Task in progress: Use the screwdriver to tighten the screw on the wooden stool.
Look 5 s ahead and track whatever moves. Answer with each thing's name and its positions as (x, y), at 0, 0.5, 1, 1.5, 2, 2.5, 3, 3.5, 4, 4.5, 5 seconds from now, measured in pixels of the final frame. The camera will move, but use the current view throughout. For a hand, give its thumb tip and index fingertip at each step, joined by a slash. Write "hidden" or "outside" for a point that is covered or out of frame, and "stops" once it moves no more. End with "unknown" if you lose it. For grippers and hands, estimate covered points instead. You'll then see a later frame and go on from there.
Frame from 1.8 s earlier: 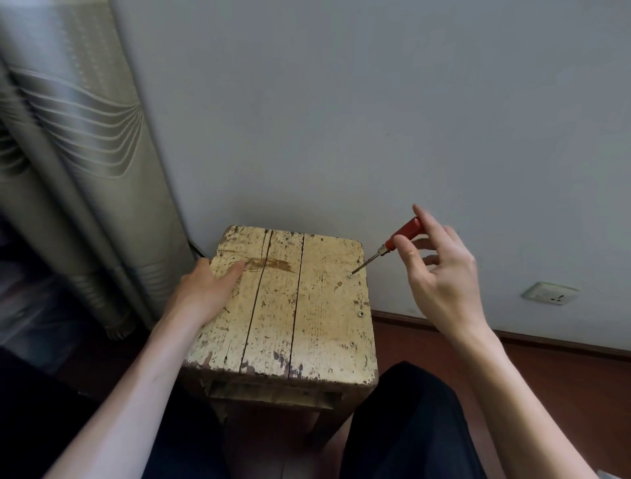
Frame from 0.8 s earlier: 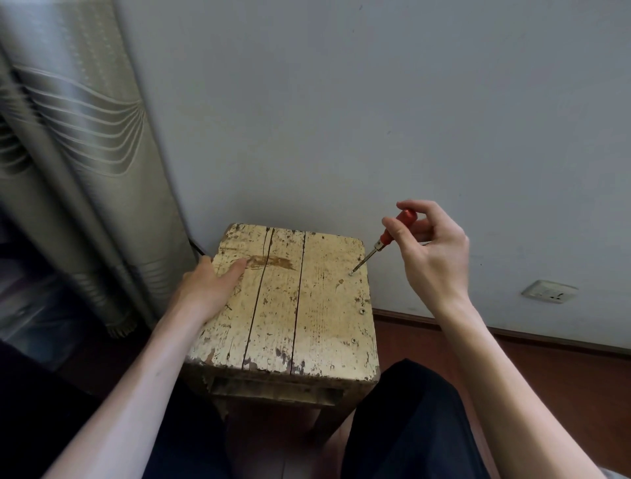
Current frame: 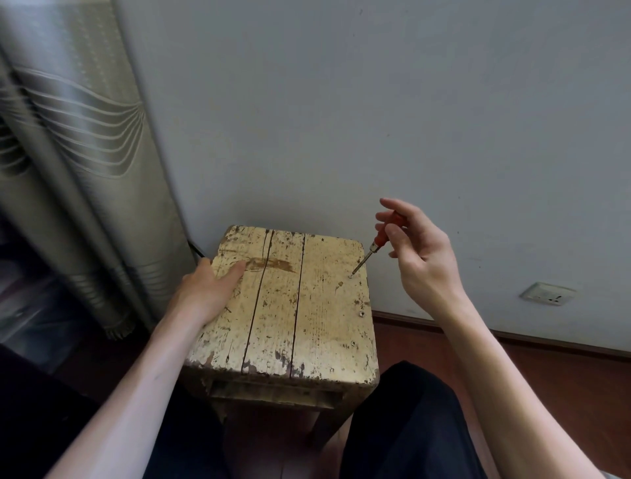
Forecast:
right hand: (393, 230)/(383, 204) (376, 225)/(390, 213) (392, 235)/(391, 199) (387, 234)/(393, 195) (379, 228)/(389, 204) (390, 240)/(381, 224) (374, 233)/(382, 216) (377, 230)/(383, 212) (383, 240)/(382, 210) (367, 238)/(383, 219) (382, 242)/(378, 207)

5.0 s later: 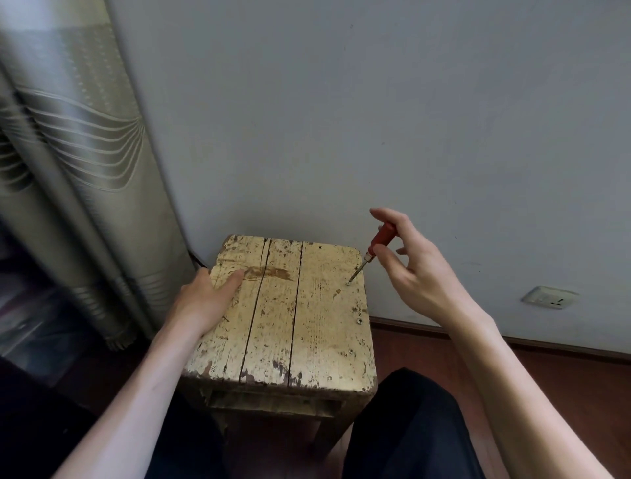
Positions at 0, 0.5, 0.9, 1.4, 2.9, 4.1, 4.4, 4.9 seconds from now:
right hand: (377, 249)/(372, 215) (377, 252)/(378, 229) (365, 239)/(383, 233) (379, 248)/(367, 212) (381, 237)/(387, 223) (384, 236)/(389, 220) (387, 244)/(387, 219) (380, 236)/(384, 223)

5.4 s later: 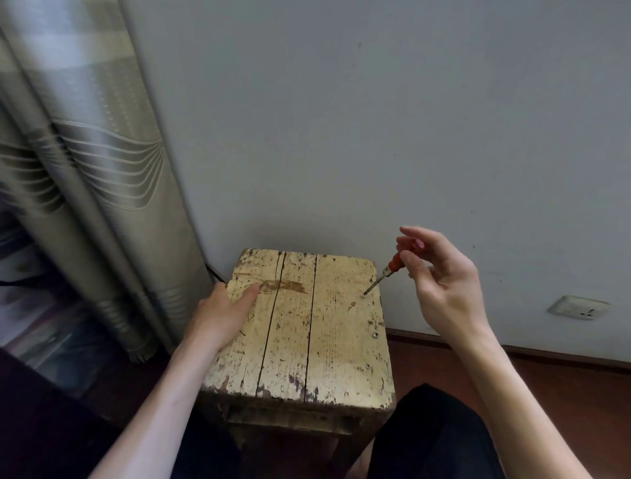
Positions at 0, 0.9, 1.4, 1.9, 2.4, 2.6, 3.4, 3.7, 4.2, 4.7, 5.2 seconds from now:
right hand: (404, 254)/(401, 233) (400, 256)/(396, 227) (384, 250)/(388, 234) (394, 247)/(392, 222) (393, 249)/(386, 230) (389, 242)/(397, 238) (394, 248)/(387, 218) (383, 241)/(388, 229) (391, 252)/(381, 224) (388, 253)/(386, 229) (391, 247)/(389, 226)

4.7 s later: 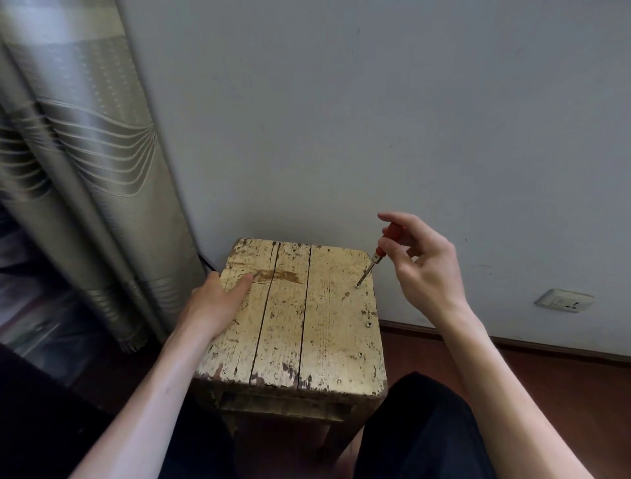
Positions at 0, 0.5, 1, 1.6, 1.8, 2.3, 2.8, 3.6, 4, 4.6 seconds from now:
right hand: (383, 243)/(381, 219) (386, 237)/(385, 216) (383, 238)/(378, 225) (395, 240)/(391, 216) (393, 243)/(382, 226) (382, 236)/(381, 219) (398, 241)/(389, 215) (384, 236)/(387, 224) (390, 245)/(375, 221) (379, 234)/(384, 227)

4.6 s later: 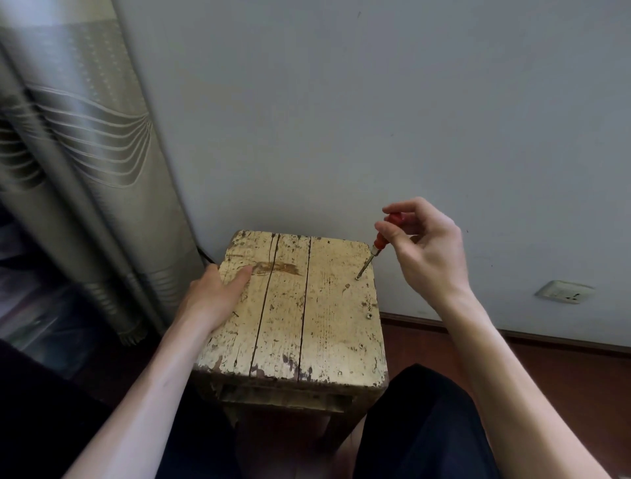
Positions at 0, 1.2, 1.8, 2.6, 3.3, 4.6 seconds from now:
right hand: (381, 224)/(386, 217) (375, 226)/(383, 216) (393, 231)/(388, 208) (387, 222)/(399, 218) (384, 233)/(385, 218) (380, 220)/(391, 209)

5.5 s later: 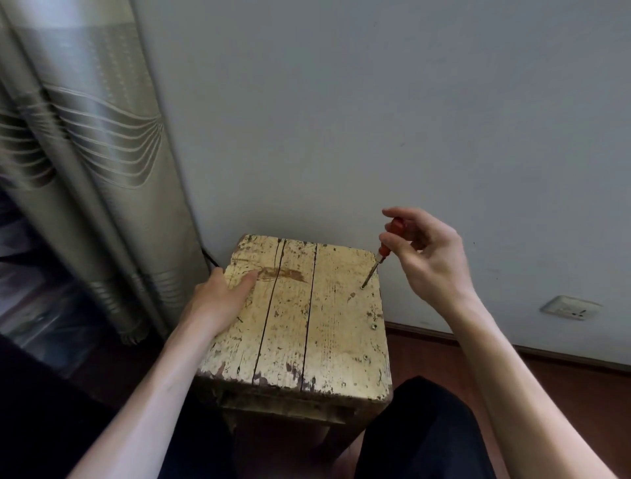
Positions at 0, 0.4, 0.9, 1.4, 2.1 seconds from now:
red-handled screwdriver: (383, 253) (382, 252) (381, 254) (382, 250) (393, 264)
right hand: (385, 237)/(385, 216) (376, 229)/(385, 215) (382, 241)/(380, 225) (374, 222)/(396, 227) (388, 236)/(403, 258)

